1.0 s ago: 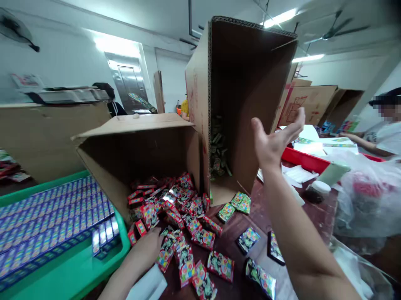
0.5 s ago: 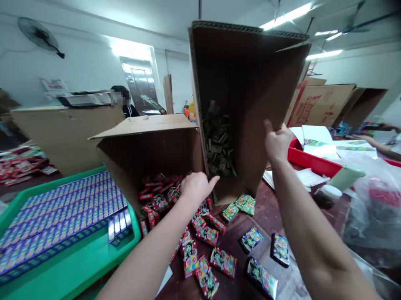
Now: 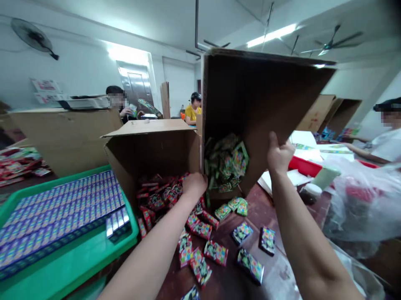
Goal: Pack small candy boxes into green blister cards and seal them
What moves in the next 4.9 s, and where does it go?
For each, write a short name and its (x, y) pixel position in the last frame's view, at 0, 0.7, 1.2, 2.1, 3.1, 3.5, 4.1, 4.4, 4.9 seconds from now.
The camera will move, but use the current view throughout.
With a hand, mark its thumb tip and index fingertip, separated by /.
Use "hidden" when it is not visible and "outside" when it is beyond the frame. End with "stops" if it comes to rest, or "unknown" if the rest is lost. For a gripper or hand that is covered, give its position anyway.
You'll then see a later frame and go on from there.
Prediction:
tall cardboard carton of green candy: (254, 123) (226, 214) stops
small green candy box: hidden hidden (272, 270) outside outside outside outside outside outside
small blue candy box: (191, 294) (191, 294) (191, 294) (191, 294) (191, 294) (191, 294) (191, 294) (191, 294) outside
left hand: (205, 176)/(201, 183) (200, 226)/(198, 223) outside/(211, 258) outside outside outside outside outside outside
right hand: (274, 134)/(272, 135) (262, 275)/(257, 255) (262, 258)/(268, 252) outside outside outside outside outside outside

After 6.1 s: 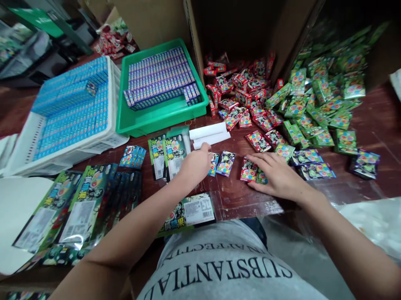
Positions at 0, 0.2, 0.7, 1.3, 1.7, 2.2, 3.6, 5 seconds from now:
small green candy box: (261, 175) (254, 178) (265, 181) (265, 181) (265, 181) (265, 181) (265, 181) (228, 164)
small red candy box: (249, 170) (244, 171) (242, 187) (242, 187) (242, 187) (242, 187) (222, 206) hidden
small blue candy box: (213, 164) (209, 164) (217, 206) (220, 197) (220, 220) hidden hidden hidden
small purple candy box: (226, 163) (226, 163) (234, 201) (238, 196) (233, 215) (225, 213) hidden hidden
green blister card: (185, 213) (186, 215) (168, 229) (170, 236) (176, 238) (178, 229) (191, 220) (196, 202)
left hand: (210, 154)/(208, 149) (207, 212)/(205, 180) (191, 233)/(185, 201) (197, 230)/(191, 198) (203, 232)/(202, 199) (205, 228)/(205, 196) (214, 220)/(209, 188) (224, 199)/(211, 169)
right hand: (250, 182)/(246, 158) (238, 187)/(240, 152) (226, 218)/(210, 195) (225, 215)/(215, 188) (225, 233)/(213, 206) (230, 227)/(217, 201) (237, 226)/(221, 180) (234, 163)/(234, 145)

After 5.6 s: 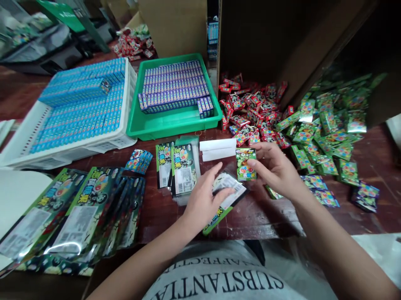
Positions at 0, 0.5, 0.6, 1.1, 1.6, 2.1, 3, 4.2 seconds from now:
small green candy box: (246, 164) (251, 145) (242, 157) (244, 171) (241, 167) (229, 173) hidden hidden
green blister card: (219, 200) (226, 204) (225, 204) (229, 206) (226, 206) (226, 209) (222, 213) (222, 207)
left hand: (232, 191)/(222, 164) (229, 181)/(227, 172) (230, 183)/(227, 173) (231, 191)/(225, 172) (225, 189)/(225, 168) (228, 193)/(221, 175) (209, 181)/(212, 180) (198, 151)/(201, 139)
right hand: (253, 162)/(253, 147) (255, 148)/(257, 133) (248, 161)/(244, 149) (238, 173)/(230, 175) (246, 168)/(234, 160) (235, 178)/(224, 172) (233, 189)/(231, 186) (214, 143)/(210, 140)

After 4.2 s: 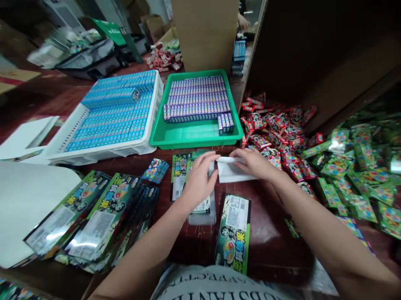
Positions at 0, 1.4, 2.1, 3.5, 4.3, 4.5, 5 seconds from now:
green blister card: (233, 232) (233, 232) (242, 244) (225, 237) (131, 213) (132, 222) (167, 230)
white sticker sheet: (235, 169) (226, 162) stops
stack of filled green blister cards: (113, 221) (113, 221) (113, 221) (113, 221) (109, 240) (103, 251) (145, 273)
left hand: (218, 171)/(223, 159) (241, 196)/(242, 188) (249, 217)/(253, 214) (170, 286)/(164, 255) (73, 258)/(102, 247) (84, 271)/(99, 262) (98, 284)/(134, 280)
right hand: (234, 162)/(230, 159) (273, 201)/(260, 169) (259, 222)/(244, 188) (265, 248)/(250, 213) (114, 195)/(120, 196) (105, 216)/(119, 213) (147, 233)/(147, 221)

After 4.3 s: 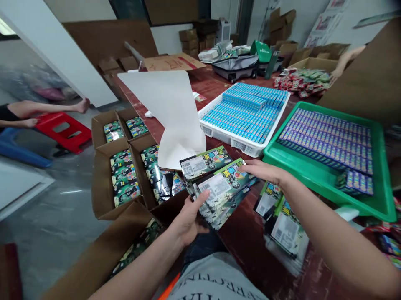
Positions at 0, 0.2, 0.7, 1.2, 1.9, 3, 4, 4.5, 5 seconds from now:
green blister card: (221, 185) (219, 191) (241, 223) hidden hidden hidden hidden hidden hidden
stack of filled green blister cards: (222, 196) (219, 200) (242, 245) (242, 228) (243, 223) (241, 221) (243, 225) (229, 218) (185, 132)
white display box with lid: (177, 129) (177, 129) (177, 129) (177, 129) (177, 129) (177, 129) (177, 129) (177, 129) (177, 147)
left hand: (208, 190)/(206, 194) (207, 203)/(202, 202) (208, 218)/(219, 237) (205, 205)/(223, 227) (229, 251)/(208, 206) (234, 248)/(224, 206) (231, 251)/(222, 208) (207, 237)/(198, 214) (161, 162)/(160, 155)
right hand: (237, 169)/(235, 171) (234, 180)/(232, 183) (257, 218)/(247, 206) (234, 210)/(230, 202) (236, 217)/(229, 194) (250, 250)/(243, 229) (251, 256)/(240, 218) (245, 225)/(227, 208) (172, 130)/(156, 104)

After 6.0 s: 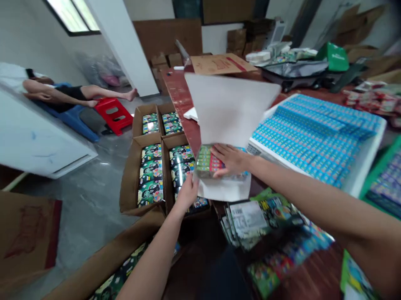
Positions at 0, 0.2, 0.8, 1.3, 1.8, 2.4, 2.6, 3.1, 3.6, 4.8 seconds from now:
stack of filled green blister cards: (263, 221) (263, 221) (250, 220) (249, 215) outside outside outside outside outside outside
green blister card: hidden hidden hidden hidden hidden (280, 274) (286, 263) (289, 294) outside (291, 292)
left hand: (195, 177)/(196, 172) (197, 189)/(190, 175) (236, 242)/(220, 213) (237, 246)/(223, 207) outside outside outside outside outside outside/(270, 274)
right hand: (212, 176)/(208, 149) (216, 171)/(215, 143) (277, 230)/(250, 186) (280, 230)/(250, 185) unknown

